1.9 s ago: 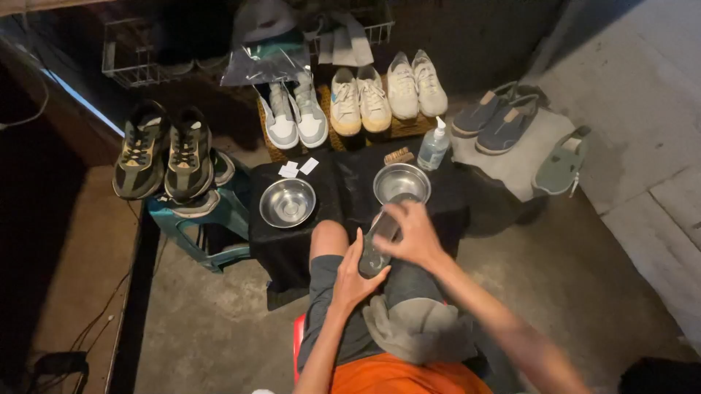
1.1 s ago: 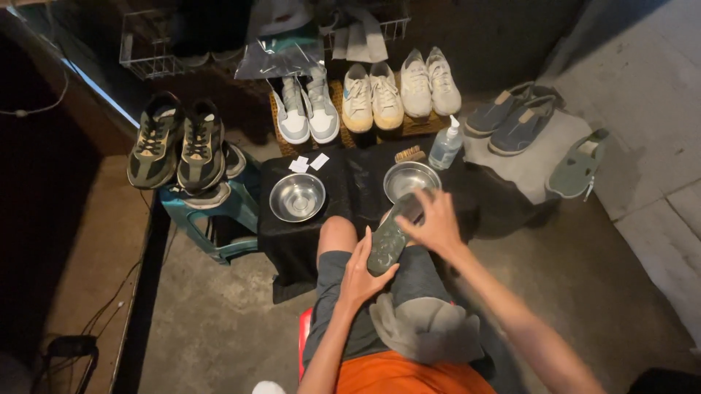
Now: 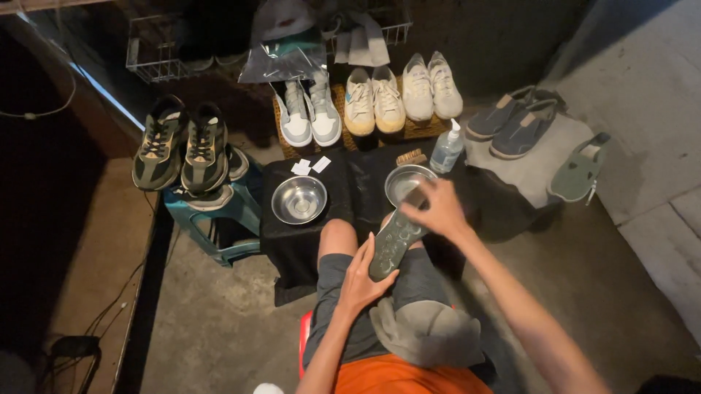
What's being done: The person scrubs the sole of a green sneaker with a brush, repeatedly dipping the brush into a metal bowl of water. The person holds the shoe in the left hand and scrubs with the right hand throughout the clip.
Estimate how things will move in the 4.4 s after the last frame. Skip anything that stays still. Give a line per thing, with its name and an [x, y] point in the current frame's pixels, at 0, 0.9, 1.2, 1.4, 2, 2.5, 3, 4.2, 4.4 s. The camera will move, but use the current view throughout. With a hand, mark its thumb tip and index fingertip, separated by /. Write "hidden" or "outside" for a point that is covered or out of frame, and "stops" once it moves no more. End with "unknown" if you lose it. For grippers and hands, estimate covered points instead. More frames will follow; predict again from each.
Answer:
dark brown scrubbing brush: [414, 200] [417, 195] [404, 218] [432, 192] [396, 211] [414, 191] [427, 190] [444, 207] [424, 231]
right hand: [398, 211]/[414, 180] [404, 203]/[421, 180] [392, 236]/[398, 198] [419, 193]/[438, 185] [385, 231]/[389, 192] [400, 195]/[410, 176] [411, 190]/[426, 180] [425, 218]/[438, 194] [408, 249]/[417, 210]

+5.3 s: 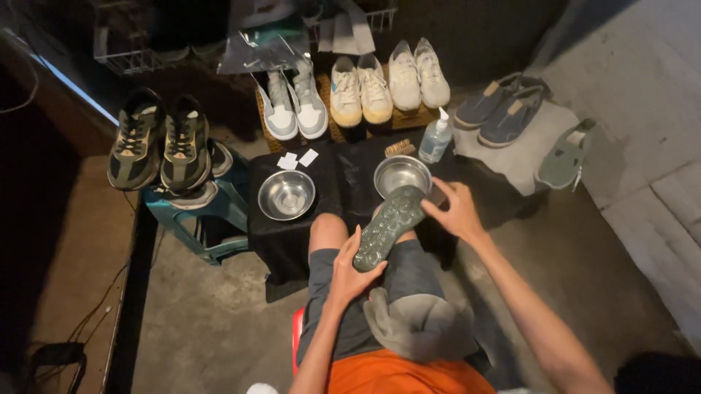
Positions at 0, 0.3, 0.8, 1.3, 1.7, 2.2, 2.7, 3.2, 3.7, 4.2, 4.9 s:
dark brown scrubbing brush: [436, 196] [414, 217] [432, 193] [417, 216] [407, 219] [414, 206] [414, 203] [413, 200] [399, 221] [387, 234] [390, 233]
right hand: [423, 205]/[432, 181] [404, 236]/[407, 197] [421, 204]/[431, 179] [405, 232]/[410, 197] [395, 236]/[403, 200] [398, 221]/[409, 188] [397, 216]/[413, 187] [397, 212]/[416, 186] [384, 238]/[396, 198] [377, 251]/[381, 209] [376, 252]/[382, 209]

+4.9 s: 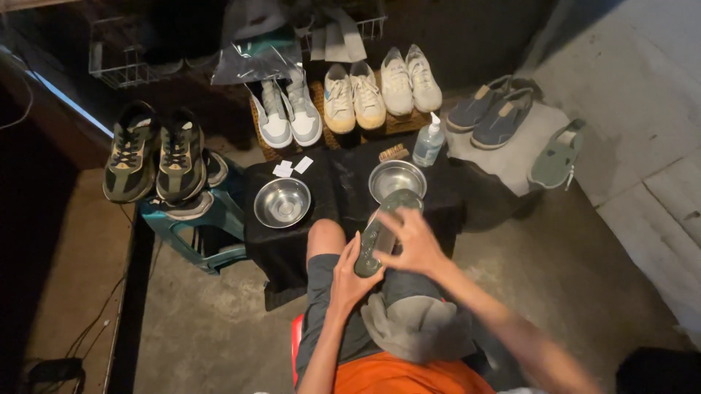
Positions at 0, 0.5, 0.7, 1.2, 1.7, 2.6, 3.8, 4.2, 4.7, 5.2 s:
dark brown scrubbing brush: [384, 239] [394, 241] [406, 223] [381, 251] [394, 248] [418, 221] [422, 219] [413, 228] [424, 207] [420, 204]
right hand: [372, 258]/[376, 215] [381, 264]/[383, 217] [392, 239]/[406, 200] [367, 272]/[372, 226] [382, 270]/[388, 225] [404, 235]/[416, 199] [408, 235]/[420, 199] [400, 244]/[410, 203] [410, 218]/[423, 188] [407, 215]/[422, 188]

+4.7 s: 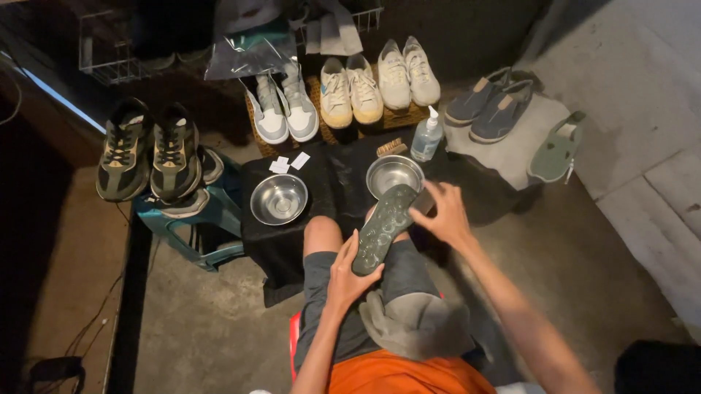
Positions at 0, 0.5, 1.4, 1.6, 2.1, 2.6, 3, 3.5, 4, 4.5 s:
green sneaker: [383, 229] [384, 229] [382, 231] [380, 235] [380, 236] [379, 235] [380, 233] [378, 235] [372, 240] [382, 234]
dark brown scrubbing brush: [423, 201] [419, 199] [396, 193] [390, 212] [393, 195] [392, 199] [393, 198] [396, 194] [384, 210] [402, 190]
right hand: [409, 214]/[422, 182] [406, 210]/[421, 182] [380, 204]/[394, 175] [379, 234]/[377, 194] [377, 210]/[386, 176] [374, 213]/[393, 182] [377, 211]/[395, 179] [382, 206]/[398, 176] [372, 227]/[376, 189] [392, 198]/[394, 173]

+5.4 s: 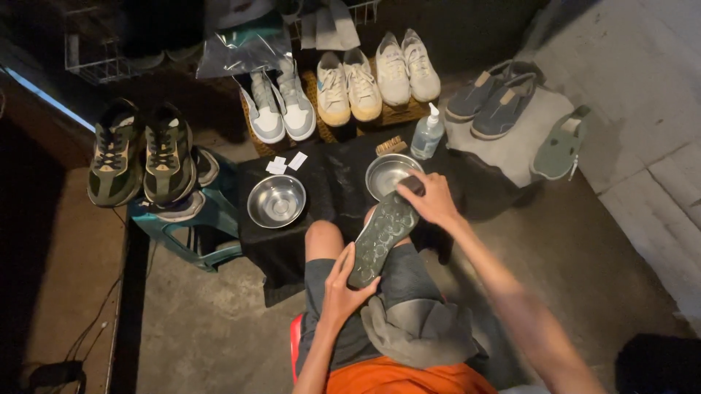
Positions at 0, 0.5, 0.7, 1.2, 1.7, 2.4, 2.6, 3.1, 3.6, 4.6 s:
dark brown scrubbing brush: [410, 185] [401, 204] [403, 197] [384, 218] [397, 195] [377, 248] [405, 208] [400, 202] [376, 237] [372, 254]
right hand: [395, 190]/[407, 175] [386, 218]/[395, 187] [390, 204]/[404, 183] [374, 237]/[373, 199] [382, 204]/[397, 178] [367, 266]/[368, 225] [391, 220]/[407, 188] [384, 214]/[403, 185] [359, 254]/[367, 213] [363, 269]/[370, 228]

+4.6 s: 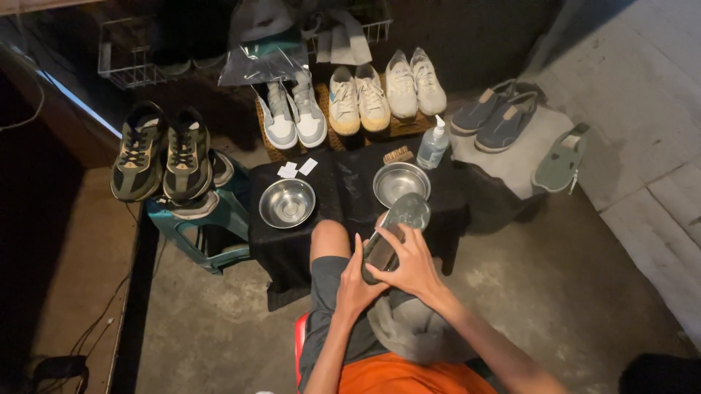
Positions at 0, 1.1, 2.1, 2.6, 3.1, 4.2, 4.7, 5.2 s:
dark brown scrubbing brush: [380, 253] [381, 247] [382, 256] [393, 227] [374, 249] [391, 239] [381, 274] [389, 266]
right hand: [370, 268]/[378, 228] [368, 261]/[381, 224] [371, 275]/[375, 234] [378, 241]/[396, 206] [360, 263]/[373, 222] [377, 254]/[394, 216] [372, 298]/[371, 249] [381, 292]/[381, 243]

